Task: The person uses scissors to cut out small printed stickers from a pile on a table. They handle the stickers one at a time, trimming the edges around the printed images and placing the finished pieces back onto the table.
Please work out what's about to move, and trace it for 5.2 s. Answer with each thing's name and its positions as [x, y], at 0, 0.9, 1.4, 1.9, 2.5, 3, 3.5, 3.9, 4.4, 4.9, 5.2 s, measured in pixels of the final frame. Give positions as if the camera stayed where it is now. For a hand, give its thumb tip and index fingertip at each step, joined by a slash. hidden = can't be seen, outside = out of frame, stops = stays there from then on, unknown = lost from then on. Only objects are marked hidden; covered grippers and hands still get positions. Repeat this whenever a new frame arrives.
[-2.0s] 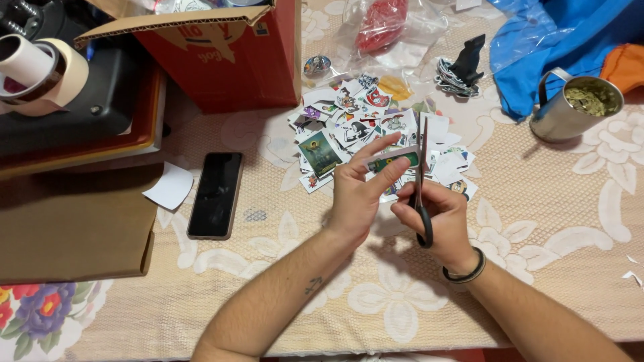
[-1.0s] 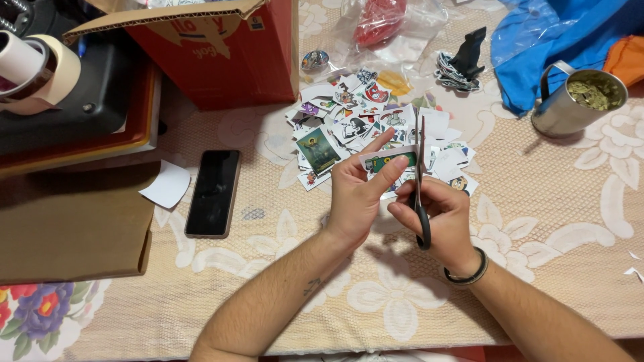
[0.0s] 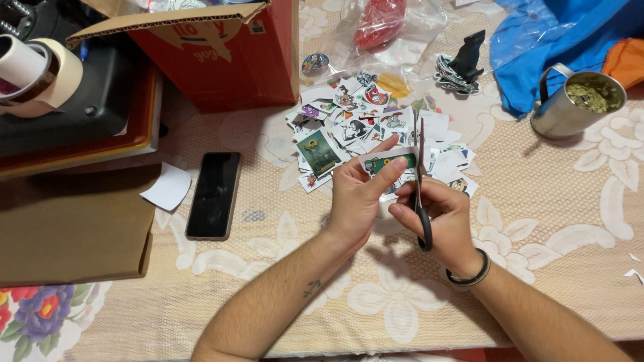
left hand: [407, 164]/[402, 152] [406, 162]/[402, 153] [402, 164]/[398, 156] [400, 164]/[395, 151] [401, 162]/[398, 171] [409, 168]/[402, 176] [401, 173]/[393, 174] [399, 173]/[391, 173] [398, 172]/[390, 173] [406, 181]/[397, 180] [403, 182]/[395, 182]
right hand: [390, 206]/[400, 192] [396, 207]/[402, 194] [397, 208]/[403, 196] [397, 209]/[401, 200] [398, 211]/[402, 203] [400, 208]/[405, 199] [399, 213]/[404, 202] [396, 217]/[400, 206] stops

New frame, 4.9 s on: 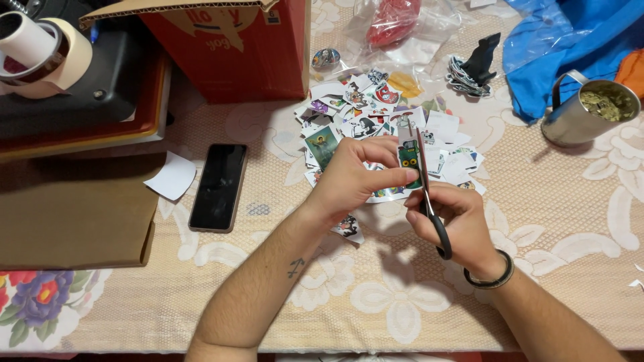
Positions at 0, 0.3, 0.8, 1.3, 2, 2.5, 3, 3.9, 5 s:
green lighter-shaped sticker with yellow eyes: [410, 163] [409, 164] [412, 162] [414, 172] [414, 174] [418, 177] [414, 179] [430, 181] [414, 179]
left hand: [418, 177]/[408, 176] [415, 178]/[406, 179] [421, 176]/[414, 150] [411, 155]/[412, 152] [408, 158]/[409, 153] [414, 163]/[414, 157] [410, 161]/[411, 158] [419, 171]/[419, 164] [411, 158]/[413, 154]

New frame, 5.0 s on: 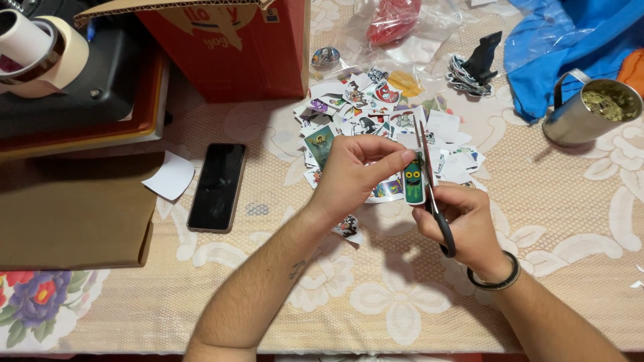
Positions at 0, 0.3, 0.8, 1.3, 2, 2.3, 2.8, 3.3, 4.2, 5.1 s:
green lighter-shaped sticker with yellow eyes: [414, 177] [411, 178] [413, 187] [418, 186] [423, 185] [419, 184] [408, 179] [414, 167] [416, 177] [394, 181]
left hand: [411, 156]/[413, 152] [410, 155]/[412, 152] [416, 168]/[419, 162] [418, 169]/[419, 164] [421, 169]/[422, 164] [418, 166]/[421, 161] [413, 158]/[415, 155] [421, 158]/[420, 157] [425, 172]/[422, 163] [400, 181]/[406, 174]

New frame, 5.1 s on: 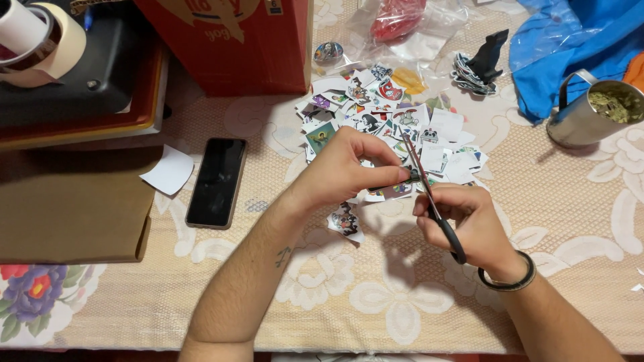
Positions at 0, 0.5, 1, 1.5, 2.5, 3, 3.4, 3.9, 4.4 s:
black-handled scissors: [430, 198] [429, 199] [429, 198] [469, 180] [452, 201] [443, 212] stops
green lighter-shaped sticker with yellow eyes: [396, 179] [396, 183] [397, 183] [396, 173] [417, 155] [434, 184] [434, 185] [437, 190] [438, 190]
left hand: [402, 179]/[409, 172] [403, 186]/[410, 180] [407, 181]/[410, 174] [408, 173]/[409, 167] [418, 154]/[417, 163] [435, 182]/[435, 185] [436, 184]/[434, 188] [438, 190]/[440, 188] [439, 190]/[441, 188]
right hand: [412, 220]/[417, 216] [411, 221]/[415, 216] [413, 220]/[417, 215] [435, 195]/[444, 186] [606, 242]/[620, 234] [416, 220]/[421, 218] [415, 220]/[424, 221] stops

